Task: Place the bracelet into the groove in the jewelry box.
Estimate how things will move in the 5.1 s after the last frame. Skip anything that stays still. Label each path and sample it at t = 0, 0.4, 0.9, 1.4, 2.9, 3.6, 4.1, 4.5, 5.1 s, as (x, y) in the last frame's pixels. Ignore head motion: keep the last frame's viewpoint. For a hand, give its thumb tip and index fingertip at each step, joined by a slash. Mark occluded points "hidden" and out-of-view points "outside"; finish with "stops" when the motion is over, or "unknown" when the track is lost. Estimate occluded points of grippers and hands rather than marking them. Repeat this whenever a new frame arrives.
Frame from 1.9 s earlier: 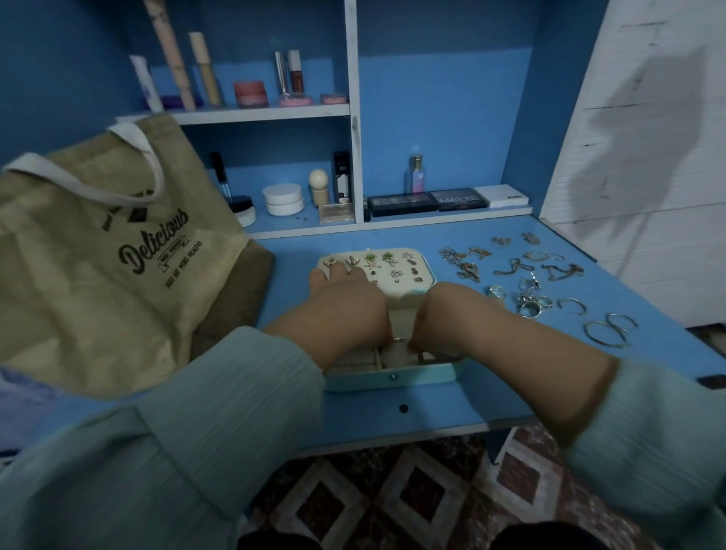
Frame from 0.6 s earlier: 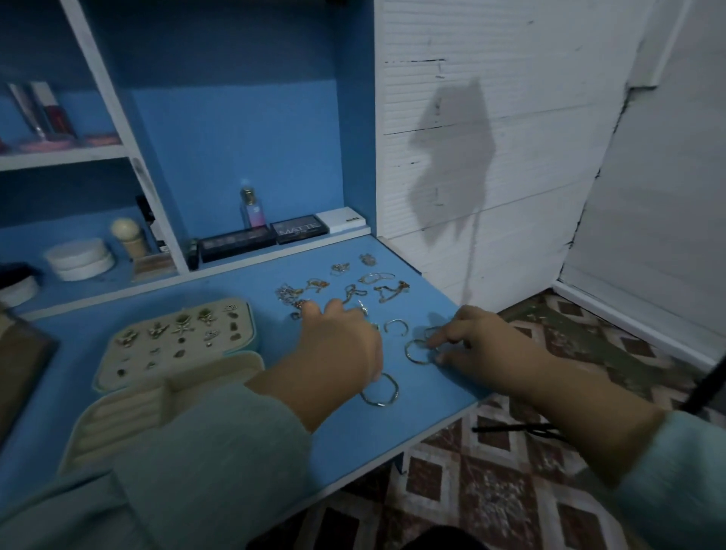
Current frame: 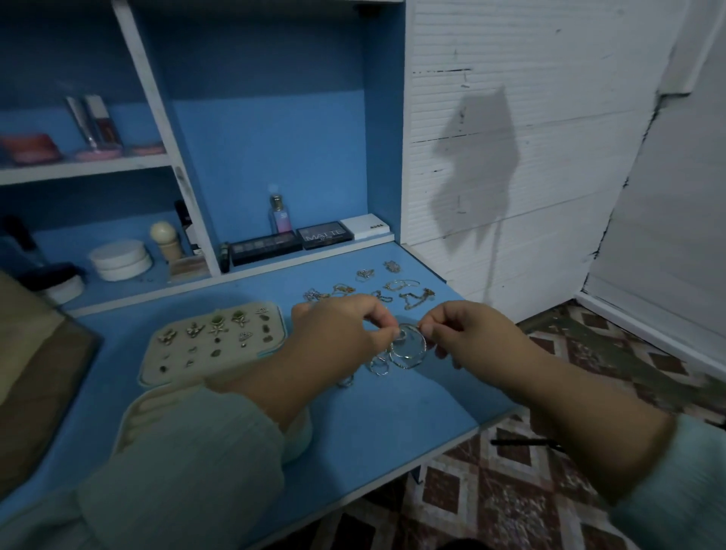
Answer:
large gold hoop: (408, 345) (299, 358) (266, 387) (261, 392) hidden hidden hidden hidden (262, 385)
large gold hoop: (405, 346) (302, 355) (263, 387) (266, 389) hidden hidden hidden hidden (261, 387)
small silver hoop: (421, 335) (421, 335) (421, 335) (421, 335) hidden (427, 337) (431, 337) (383, 321) (252, 375)
small silver hoop: (451, 350) (451, 350) (451, 350) (451, 350) hidden (461, 341) (452, 335) (392, 322) (248, 381)
left hand: (405, 323)/(393, 333) (300, 329)/(289, 342) (254, 361)/(252, 365) (246, 376)/(247, 380) (366, 332)/(368, 336) (425, 317)/(427, 318) (420, 311)/(419, 328) (373, 298)/(367, 311) (258, 356)/(256, 373)
right hand: (422, 322)/(419, 333) (311, 341)/(316, 352) (265, 364)/(287, 362) (261, 373)/(262, 358) (412, 341)/(413, 339) (453, 339)/(458, 324) (451, 325)/(452, 327) (395, 314)/(397, 318) (260, 358)/(261, 371)

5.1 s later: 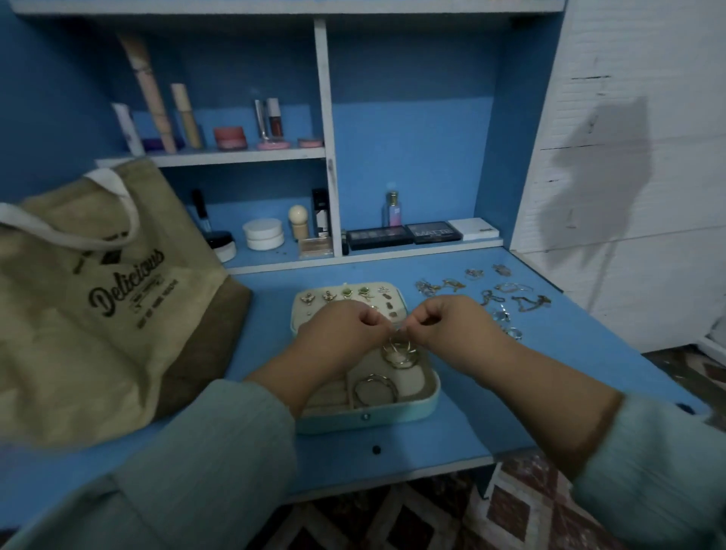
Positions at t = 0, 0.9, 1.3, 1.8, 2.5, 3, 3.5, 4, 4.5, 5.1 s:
small silver hoop: (394, 338) (349, 357) (349, 357) (349, 357) (349, 357) (349, 357) (349, 357) hidden hidden hidden
small silver hoop: (400, 339) (360, 361) (351, 357) (351, 357) (351, 357) (351, 357) (351, 357) hidden hidden hidden
cream earring panel of the jewelry box: (348, 302) (348, 302) (347, 307) (339, 306) (341, 301) (338, 293) (341, 328) (344, 345) (343, 342) (356, 354)
left hand: (398, 323)/(395, 338) (334, 314)/(341, 319) (303, 318)/(303, 318) (287, 313)/(289, 301) (285, 276)/(288, 276) (270, 267)/(276, 266) (260, 333)/(275, 330) (275, 364)/(281, 364) (275, 353)/(285, 356) (405, 308)/(400, 315)
right hand: (400, 325)/(404, 335) (358, 337)/(368, 338) (398, 307)/(399, 311) (386, 306)/(384, 298) (379, 279)/(364, 275) (392, 261)/(387, 266) (400, 317)/(396, 323) (398, 346)/(398, 334) (401, 341)/(395, 334) (464, 305)/(466, 318)

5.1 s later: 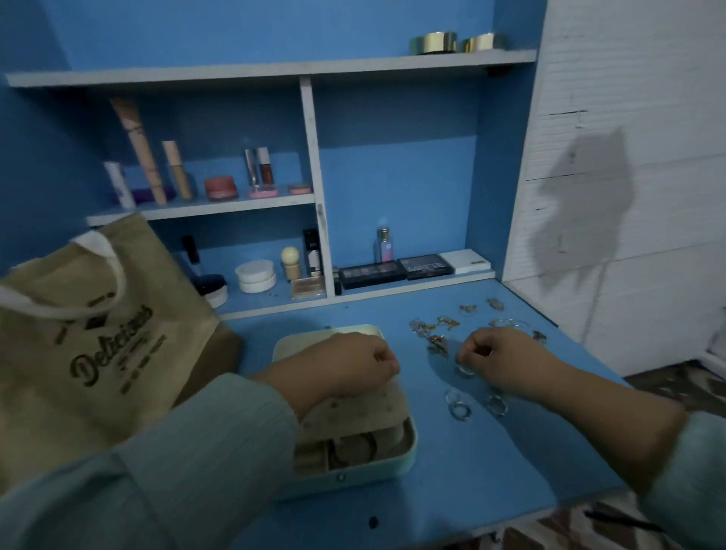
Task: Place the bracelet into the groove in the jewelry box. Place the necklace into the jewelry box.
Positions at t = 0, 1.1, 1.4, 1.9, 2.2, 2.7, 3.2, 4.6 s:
gold chain necklace with pendant: (449, 323) (463, 336) (462, 335) (466, 335) (467, 336) (457, 311) (461, 281) (328, 425)
left hand: (399, 359)/(394, 364) (448, 308)/(440, 311) (443, 306)/(441, 311) (457, 310)/(454, 312) (456, 314)/(450, 314) (449, 293)/(450, 306) (442, 242)/(448, 249) (318, 378)/(334, 413)
right hand: (459, 352)/(462, 365) (476, 322)/(467, 320) (482, 321)/(474, 324) (482, 320)/(471, 323) (482, 328)/(475, 327) (476, 299)/(473, 302) (465, 260)/(464, 264) (338, 422)/(328, 418)

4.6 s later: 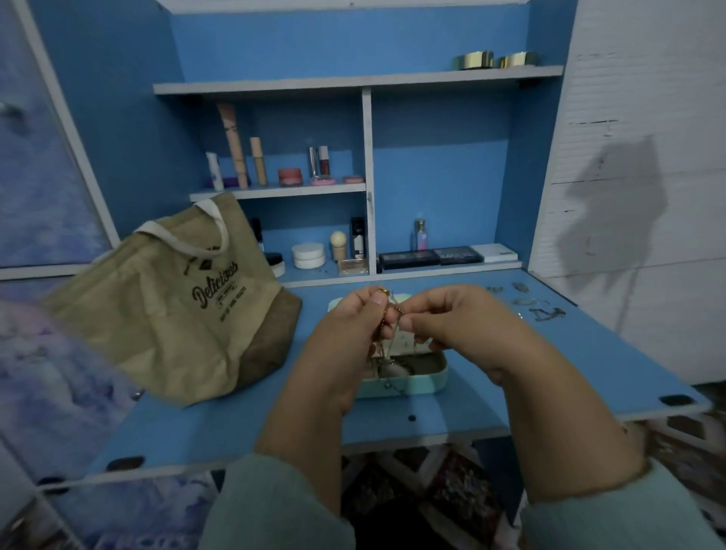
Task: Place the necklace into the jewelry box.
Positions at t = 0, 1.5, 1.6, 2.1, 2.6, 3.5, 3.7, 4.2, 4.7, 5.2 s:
gold chain necklace with pendant: (388, 323) (368, 248) (366, 248) (369, 231) (365, 223) (355, 210) (359, 213) (351, 220) (352, 212) (359, 195)
left hand: (382, 291)/(395, 308) (360, 223)/(370, 225) (356, 212)/(369, 222) (334, 184)/(344, 194) (352, 159)/(363, 166) (354, 148)/(369, 156) (355, 149)/(370, 157) (356, 159)/(375, 165) (355, 160)/(381, 161) (336, 167)/(365, 163)
right hand: (395, 322)/(388, 318) (346, 180)/(341, 186) (355, 181)/(350, 189) (377, 211)/(380, 218) (366, 237)/(355, 234) (347, 256)/(347, 234) (336, 263)/(332, 257) (327, 235)/(343, 217) (367, 234)/(362, 235) (396, 240)/(394, 250)

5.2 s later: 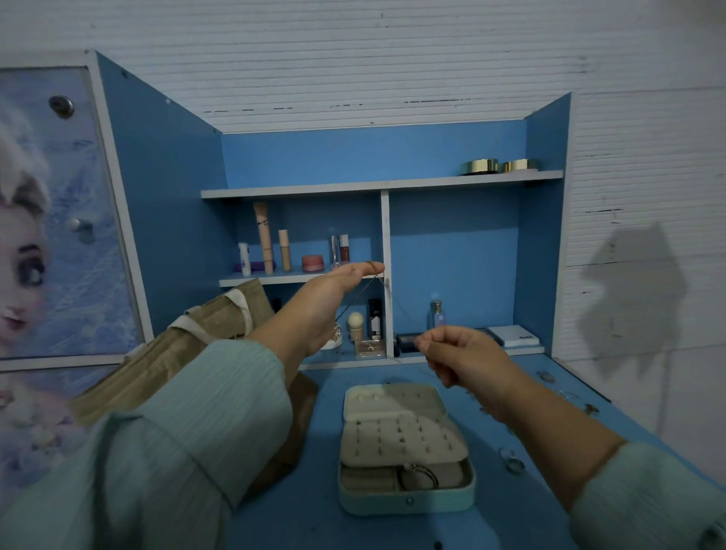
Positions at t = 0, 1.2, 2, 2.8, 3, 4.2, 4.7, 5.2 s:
gold chain necklace with pendant: (380, 297) (360, 319) (399, 370) (373, 352) (373, 353) (371, 412) stops
left hand: (359, 272)/(386, 267) (343, 271)/(346, 275) (393, 307)/(406, 317) (365, 309)/(376, 315) (360, 315)/(374, 315) (358, 381)/(358, 380) (355, 392)/(359, 387) (360, 394)/(355, 397)
right hand: (416, 341)/(414, 351) (441, 319)/(445, 327) (402, 306)/(391, 311) (373, 316)/(373, 305) (379, 319)/(373, 310) (370, 386)/(360, 388) (361, 391)/(359, 392) (366, 391)/(368, 397)

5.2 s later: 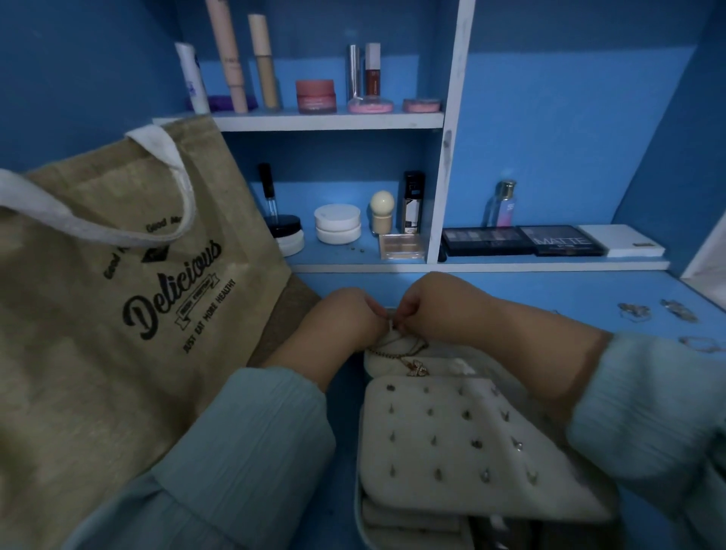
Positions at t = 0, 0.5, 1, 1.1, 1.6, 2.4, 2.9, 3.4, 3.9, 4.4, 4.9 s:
gold chain necklace with pendant: (400, 348) (394, 345) (405, 342) (404, 343) (406, 339) (398, 340) (391, 339) (393, 339) (407, 333) hidden hidden
dark metal chain necklace: (560, 328) (560, 328) (560, 328) (560, 328) (560, 328) (560, 328) (560, 328) (560, 328) (560, 328) (560, 328) (559, 357)
left hand: (387, 317)/(378, 317) (376, 305)/(384, 306) (395, 340)/(396, 336) (397, 345)/(397, 339) (399, 357)/(398, 347) (398, 358)/(394, 345) (397, 360)/(383, 346) (396, 356)/(387, 350) (395, 348)/(393, 339) (543, 326)/(535, 332) (593, 339)/(601, 334)
right hand: (399, 317)/(399, 324) (402, 366)/(407, 353) (412, 332)/(408, 328) (408, 338)/(403, 333) (428, 320)/(423, 327) (412, 341)/(391, 348) (423, 340)/(391, 353) (424, 344)/(389, 353) (460, 331)/(441, 346) (626, 339)/(614, 339) (594, 361)/(602, 357)

